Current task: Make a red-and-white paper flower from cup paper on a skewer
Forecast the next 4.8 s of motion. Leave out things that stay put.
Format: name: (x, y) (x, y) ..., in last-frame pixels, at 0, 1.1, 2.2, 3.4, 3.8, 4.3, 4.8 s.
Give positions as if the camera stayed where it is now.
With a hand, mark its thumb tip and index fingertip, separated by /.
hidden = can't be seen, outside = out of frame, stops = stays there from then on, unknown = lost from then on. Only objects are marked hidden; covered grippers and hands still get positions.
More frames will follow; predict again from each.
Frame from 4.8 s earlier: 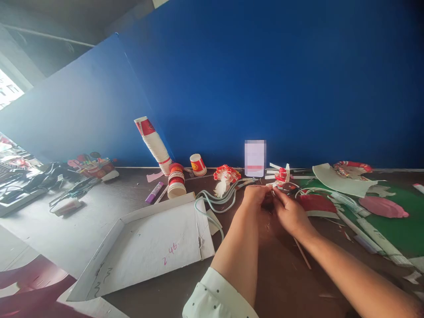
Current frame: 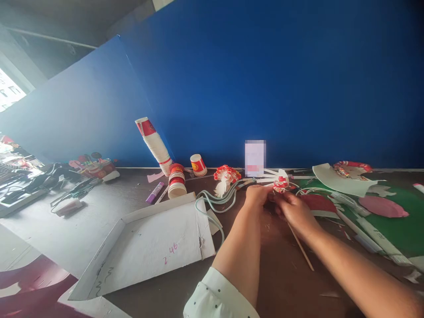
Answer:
red-and-white paper cup flower with cut strips: (280, 181) (272, 186) (281, 183) stops
left hand: (277, 184)/(271, 188) (274, 193)/(273, 193) (274, 187)/(270, 188) (274, 185)/(273, 185) stops

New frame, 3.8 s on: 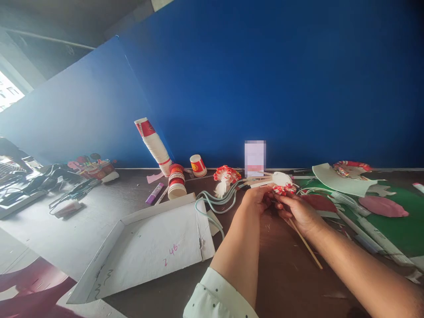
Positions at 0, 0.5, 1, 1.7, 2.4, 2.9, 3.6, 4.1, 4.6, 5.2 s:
wooden skewer: (298, 232) (298, 232) (298, 232) (298, 233) (296, 230) (298, 227) (295, 225) (288, 232) (293, 228) (292, 228)
red-and-white paper cup flower with cut strips: (282, 183) (282, 183) (280, 183) (280, 183) (280, 180) (281, 180) (279, 179) (286, 182) (293, 186) (293, 186)
left hand: (275, 185)/(272, 186) (276, 186)/(272, 185) (274, 183)/(270, 184) (273, 185)/(270, 187) (272, 179)/(270, 186) (277, 184)/(274, 185) (262, 185)/(263, 186) (265, 186)/(266, 188) (268, 187)/(271, 188) (271, 188)/(272, 188)

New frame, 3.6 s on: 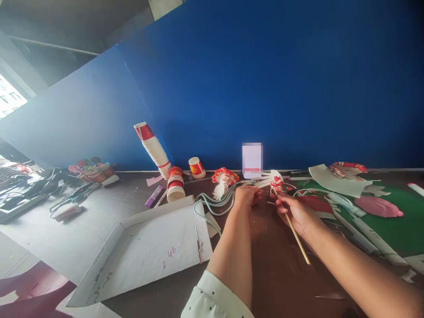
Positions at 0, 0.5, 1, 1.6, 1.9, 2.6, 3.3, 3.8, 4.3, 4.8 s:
wooden skewer: (291, 226) (285, 233) (289, 229) (289, 229) (289, 229) (290, 229) (292, 232) (293, 232) (297, 233) (296, 233)
red-and-white paper cup flower with cut strips: (276, 181) (282, 184) (289, 187) (289, 187) (289, 187) (289, 187) (291, 188) (291, 188) (288, 185) (288, 186)
left hand: (259, 187)/(260, 187) (263, 187)/(263, 189) (265, 188)/(268, 189) (268, 189)/(269, 189) (268, 189)/(270, 191) (270, 188)/(271, 192) (270, 188)/(269, 193) stops
right hand: (276, 198)/(276, 191) (267, 199)/(265, 194) (270, 197)/(268, 190) (269, 197)/(267, 189) (270, 196)/(267, 190) (269, 196)/(267, 191) stops

